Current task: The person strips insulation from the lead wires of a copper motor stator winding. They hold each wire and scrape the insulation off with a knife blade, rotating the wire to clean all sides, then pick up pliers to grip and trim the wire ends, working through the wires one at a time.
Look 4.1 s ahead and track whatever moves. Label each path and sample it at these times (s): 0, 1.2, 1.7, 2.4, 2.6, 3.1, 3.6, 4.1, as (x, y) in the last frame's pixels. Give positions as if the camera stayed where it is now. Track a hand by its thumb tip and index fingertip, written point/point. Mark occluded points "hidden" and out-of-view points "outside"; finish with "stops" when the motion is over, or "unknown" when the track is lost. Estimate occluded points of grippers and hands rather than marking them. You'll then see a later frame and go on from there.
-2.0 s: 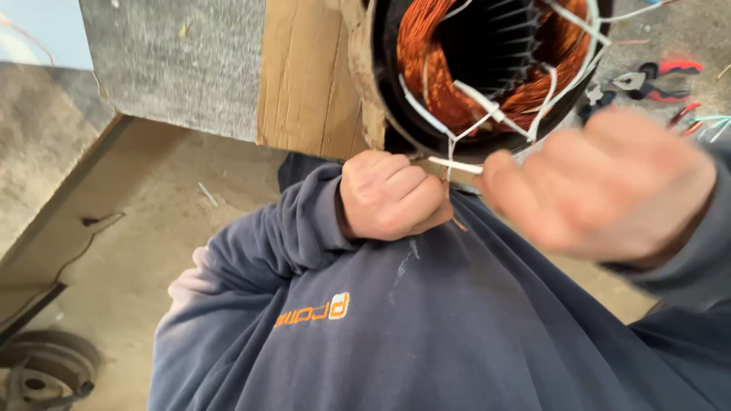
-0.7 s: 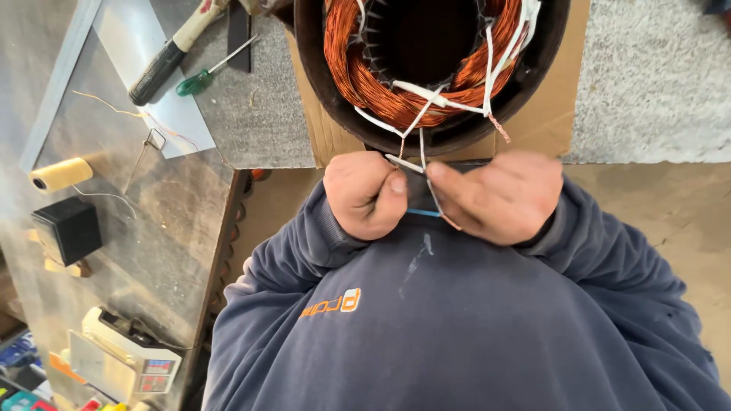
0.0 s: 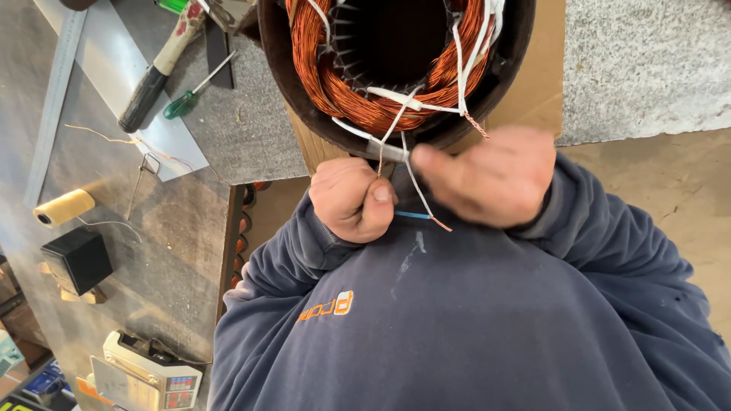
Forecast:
steel knife blade: (395, 153) (394, 176) (387, 164) (468, 156) (463, 167) (417, 163) (396, 168) (380, 167)
right hand: (431, 170)/(419, 155) (466, 182)/(415, 168) (478, 195)/(413, 169) (520, 203)/(476, 169) (512, 185)/(483, 146) (469, 160)/(493, 175) (426, 176)/(460, 173) (401, 171)/(446, 174)

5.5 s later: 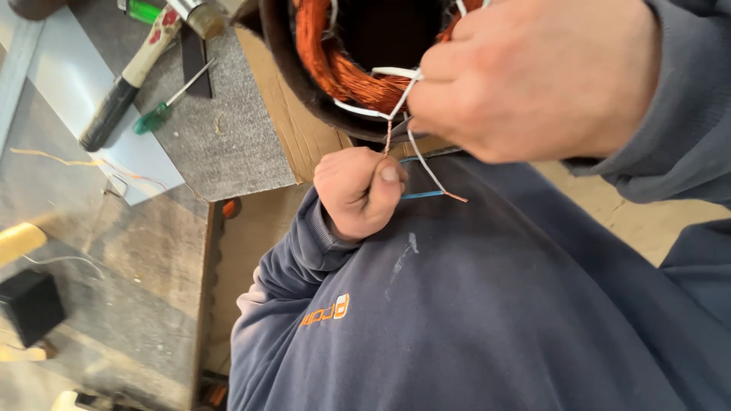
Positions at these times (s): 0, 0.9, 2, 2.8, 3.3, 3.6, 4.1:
steel knife blade: hidden hidden (472, 150) (357, 108) (320, 114) (336, 108) (348, 116)
twisted copper lead wire: (388, 137) (374, 139) (390, 65) (336, 81) hidden hidden hidden
left hand: (393, 162)/(397, 176) (377, 158)/(381, 186) (383, 92)/(377, 60) (322, 79)/(315, 81) (309, 77)/(291, 89) (312, 72)/(288, 81) (316, 92)/(305, 103)
right hand: (448, 127)/(464, 110) (443, 136)/(464, 117) (484, 168)/(498, 132) (364, 142)/(379, 106) (340, 146)/(339, 122) (349, 140)/(346, 116) (354, 133)/(359, 131)

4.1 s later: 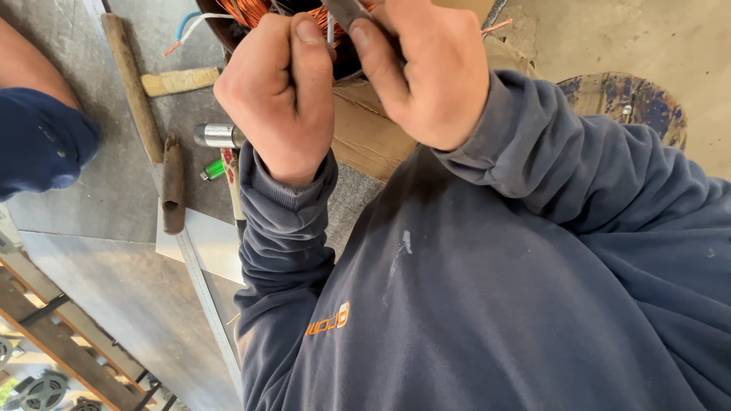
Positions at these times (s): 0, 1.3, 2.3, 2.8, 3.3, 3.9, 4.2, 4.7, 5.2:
steel knife blade: (347, 11) (339, 13) (356, 12) (346, 12) outside (335, 19) outside outside outside
twisted copper lead wire: hidden hidden hidden hidden (342, 20) (345, 22) (346, 23) (343, 28) (326, 3)
left hand: (306, 17)/(313, 46) (319, 18)/(311, 52) (328, 29)/(320, 53) (335, 33)/(329, 53) (340, 38)/(333, 59) (340, 37)/(330, 57) (341, 40)/(331, 63) (339, 43)/(331, 63) (315, 16)/(307, 24)
right hand: (367, 25)/(366, 10) (386, 47)/(365, 9) (391, 31)/outside (391, 26)/outside (398, 17)/outside (396, 31)/outside (395, 23)/outside (394, 27)/outside outside

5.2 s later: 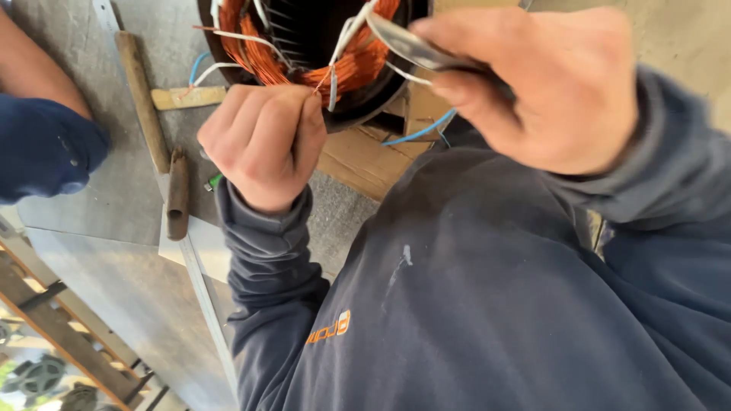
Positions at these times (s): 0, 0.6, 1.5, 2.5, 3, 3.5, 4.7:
steel knife blade: (413, 47) (326, 64) (331, 69) (328, 48) (337, 69) (327, 45) (336, 98)
left hand: (312, 90)/(304, 98) (294, 45)/(272, 63) (304, 39)/(284, 56) (296, 29)/(285, 41) (297, 32)/(292, 27) (302, 30)/(295, 32) (301, 34)/(284, 51)
right hand: (468, 71)/(455, 37) (365, 36)/(333, 42) (344, 33)/(328, 43) (341, 35)/(335, 39) (327, 21)/(321, 30) (328, 19)/(321, 32) (342, 13)/(330, 32)

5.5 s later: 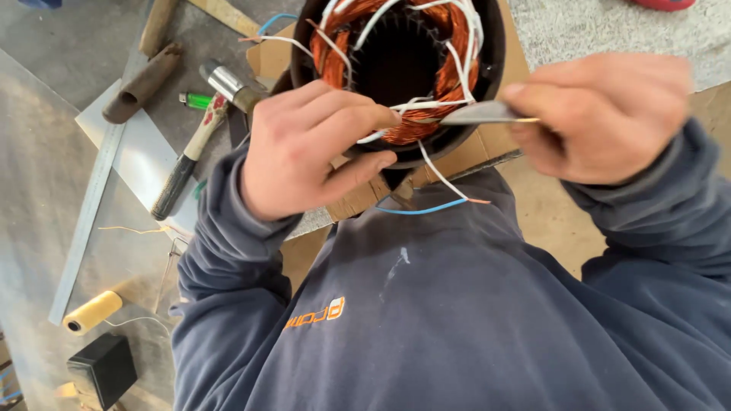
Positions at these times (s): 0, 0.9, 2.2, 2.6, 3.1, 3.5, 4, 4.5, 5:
steel knife blade: (482, 113) (384, 106) (419, 105) (388, 102) (408, 107) (393, 111) (393, 99) outside (392, 143)
twisted copper lead wire: (396, 112) (370, 96) (372, 105) (372, 105) (372, 105) hidden hidden hidden (405, 150)
left hand: (386, 142)/(385, 123) (349, 78)/(369, 90) (385, 150)/(350, 90) (400, 146)/(373, 89) (384, 171)/(308, 112) (415, 164)/(366, 94) (413, 168)/(350, 101) (383, 144)/(337, 113) (416, 178)/(414, 159)
right hand: (509, 105)/(511, 93) (429, 71)/(423, 76) (430, 52)/(411, 49) (385, 64)/(380, 48) (430, 92)/(392, 44) (410, 109)/(388, 55) (418, 96)/(393, 48) outside (437, 104)/(389, 114)

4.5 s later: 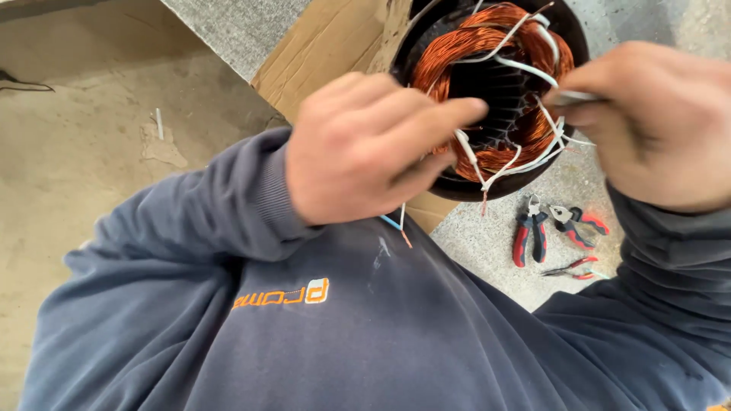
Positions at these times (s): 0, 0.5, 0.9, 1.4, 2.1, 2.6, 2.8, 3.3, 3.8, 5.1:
steel knife blade: (573, 97) (412, 144) (412, 150) (423, 178) (449, 148) (469, 125) (424, 147) (438, 155) (429, 157) (450, 152)
twisted copper lead wire: hidden (418, 164) (418, 168) (413, 161) (407, 159) (415, 160) (426, 156) (460, 165) stops
left hand: (434, 149)/(472, 96) (391, 185)/(417, 179) (397, 185)/(403, 179) (390, 194)/(397, 179) (384, 189)/(394, 174) (392, 182)/(394, 186) (430, 187)/(432, 209) (458, 207)/(445, 205) (459, 207)/(441, 203) (454, 217)/(434, 207)
right hand: (587, 93)/(580, 90) (468, 175)/(443, 133) (455, 189)/(432, 145) (463, 200)/(443, 167) (487, 201)/(476, 179) (524, 133)/(486, 104) (476, 140)/(445, 126) (498, 176)/(450, 143) (481, 169)/(447, 136) (494, 155)/(454, 146)

